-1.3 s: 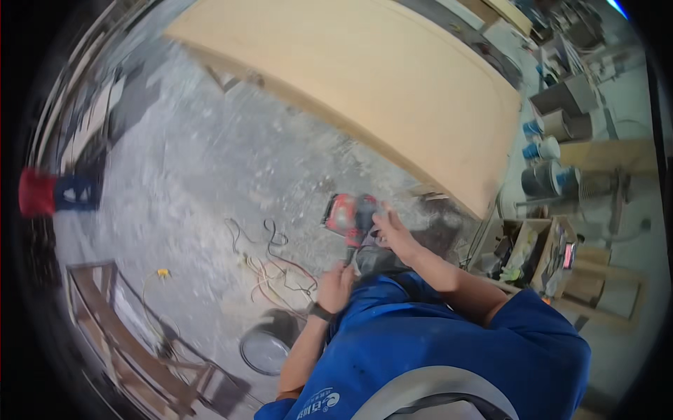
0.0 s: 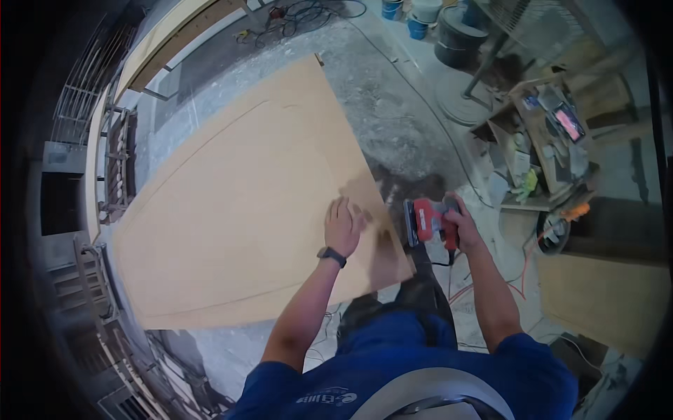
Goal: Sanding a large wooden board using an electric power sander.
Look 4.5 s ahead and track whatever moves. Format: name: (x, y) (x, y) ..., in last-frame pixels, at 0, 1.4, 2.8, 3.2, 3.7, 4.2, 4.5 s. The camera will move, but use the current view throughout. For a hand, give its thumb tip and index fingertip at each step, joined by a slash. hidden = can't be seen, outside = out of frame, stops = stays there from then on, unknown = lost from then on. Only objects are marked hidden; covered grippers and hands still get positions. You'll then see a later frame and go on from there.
red and black corded power sander: (431, 223) (373, 143) (404, 207) (353, 65) (381, 136) (420, 250) (420, 272)
left hand: (360, 214)/(346, 196) (340, 133)/(320, 115) (296, 243)/(273, 238) (307, 259)/(281, 253) (297, 237)/(274, 233) unknown
right hand: (448, 215)/(445, 198) (388, 128)/(386, 122) (406, 213)/(407, 187) (339, 58)/(350, 39) (381, 134)/(385, 104) (427, 263)/(428, 239) (422, 281)/(426, 259)

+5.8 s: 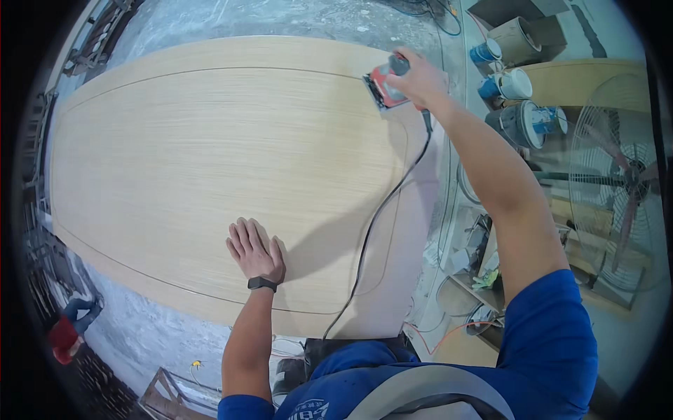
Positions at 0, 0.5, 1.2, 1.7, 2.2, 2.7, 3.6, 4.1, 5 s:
red and black corded power sander: (387, 84) (411, 151) (361, 283) (379, 271) (391, 272) (395, 312) (424, 163) (393, 53) (419, 183)
left hand: (272, 240)/(247, 220) (267, 223)/(244, 203) (276, 236)/(259, 211) unknown
right hand: (390, 79)/(399, 51) (417, 148)/(428, 120) (360, 293)/(375, 270) (371, 277)/(390, 255) (382, 277)/(403, 258) (390, 316)/(405, 300) (427, 158)/(451, 141) (387, 36)/(405, 21) (424, 186)/(441, 155)

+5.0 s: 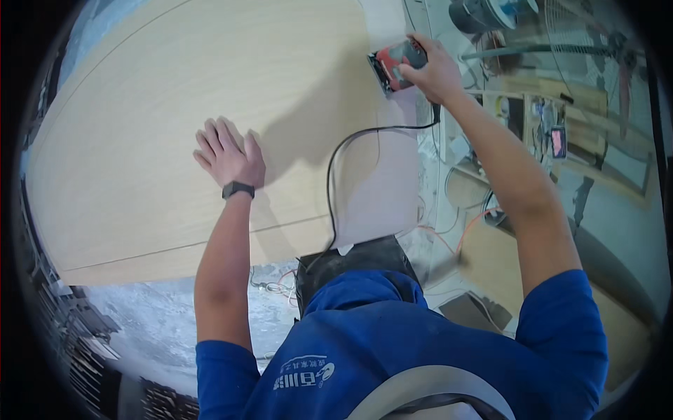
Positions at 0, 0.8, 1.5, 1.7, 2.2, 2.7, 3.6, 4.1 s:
red and black corded power sander: (395, 66) (380, 172) (398, 197) (389, 115) outside (373, 23) (300, 195) (348, 200)
left hand: (249, 135)/(218, 119) (239, 117)/(212, 103) (239, 126)/(210, 112) (242, 142)/(212, 128) (255, 165)/(224, 145) (241, 136)/(211, 118) unknown
right hand: (401, 68)/(411, 35) (380, 178)/(398, 152) (391, 206)/(413, 184) (389, 120)/(411, 94) outside (373, 22)/outside (281, 210)/(287, 188) (348, 210)/(372, 183)

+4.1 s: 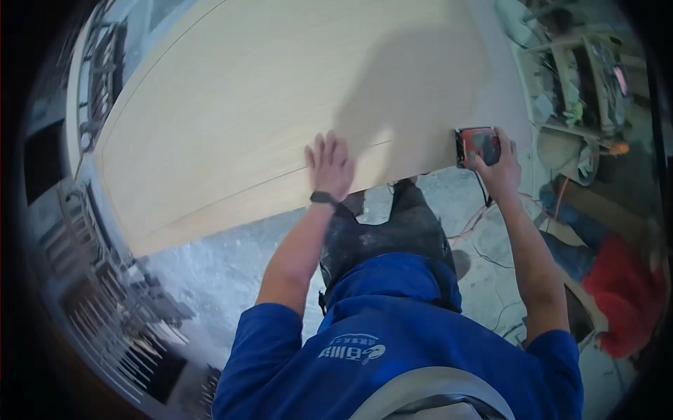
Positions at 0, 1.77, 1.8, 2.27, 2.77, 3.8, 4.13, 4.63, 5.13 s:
red and black corded power sander: (477, 147) hidden hidden hidden (495, 159) (416, 207) (388, 209) (560, 173) (581, 167)
left hand: (350, 159)/(343, 138) (473, 128)/(461, 126) (461, 127)/(450, 126) (351, 131)/(354, 131) (482, 152)/(481, 150) (398, 218)/(398, 203) (342, 217)/(358, 209) (379, 195)/(393, 193) (368, 210)/(398, 202)
right hand: (479, 157)/(498, 128) (459, 154)/(456, 129) (449, 153)/(446, 130) (364, 156)/(350, 139) (487, 189)/(485, 168) (408, 243)/(399, 222) (369, 247)/(358, 232) (559, 180)/(574, 158) (585, 171)/(596, 153)

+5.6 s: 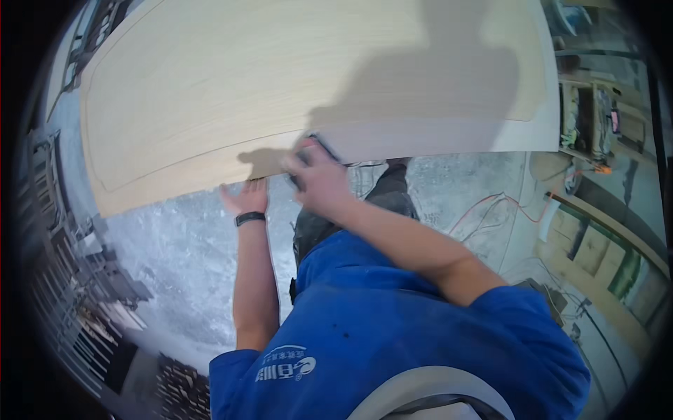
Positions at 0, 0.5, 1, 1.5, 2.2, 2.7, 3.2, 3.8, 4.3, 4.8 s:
red and black corded power sander: (313, 160) (430, 129) (548, 148) (413, 149) (190, 191) (359, 159) (228, 154) (193, 152) (407, 118) (224, 168)
left hand: (219, 182)/(251, 172) (234, 148)/(255, 150) (279, 169)/(308, 158) (330, 151)/(293, 152) (172, 199)/(179, 192) (402, 161)/(385, 138) (225, 159)/(226, 150) (171, 163)/(179, 152) (463, 113)/(444, 111) (238, 181)/(230, 166)
right hand: (299, 189)/(286, 159) (419, 138)/(438, 115) (555, 139)/(555, 134) (426, 168)/(421, 120) (193, 219)/(187, 204) (381, 192)/(362, 154) (229, 196)/(213, 170) (188, 191)/(180, 178) (430, 143)/(438, 102) (241, 210)/(217, 178)

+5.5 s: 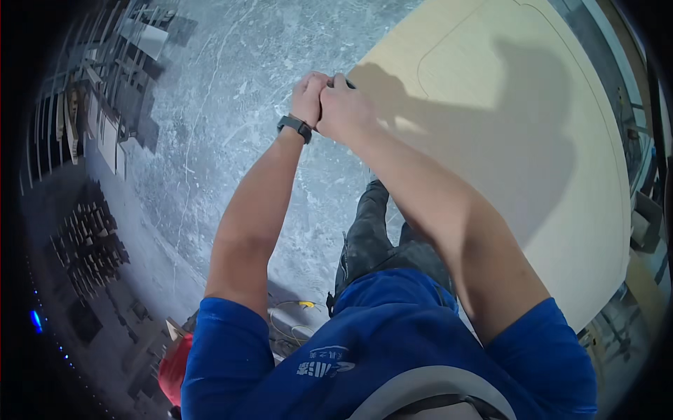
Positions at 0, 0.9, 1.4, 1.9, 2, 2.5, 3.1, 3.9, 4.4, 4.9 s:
red and black corded power sander: (339, 88) (450, 175) (378, 46) (454, 172) (473, 203) (438, 155) (405, 18) (375, 79) outside outside
left hand: (327, 75)/(337, 84) (469, 188)/(465, 184) (348, 47)/(355, 54) (340, 58)/(342, 65) (342, 59)/(346, 67) (367, 98)/(371, 102) (242, 88)/(250, 91) (204, 108)/(209, 114) (250, 5)/(253, 14) outside
right hand: (329, 119)/(333, 101) (440, 204)/(457, 176) (363, 62)/(381, 35) (447, 184)/(475, 164) (468, 213)/(494, 198) (431, 163)/(463, 147) (394, 16)/(404, 2) (340, 82)/(346, 82) outside outside

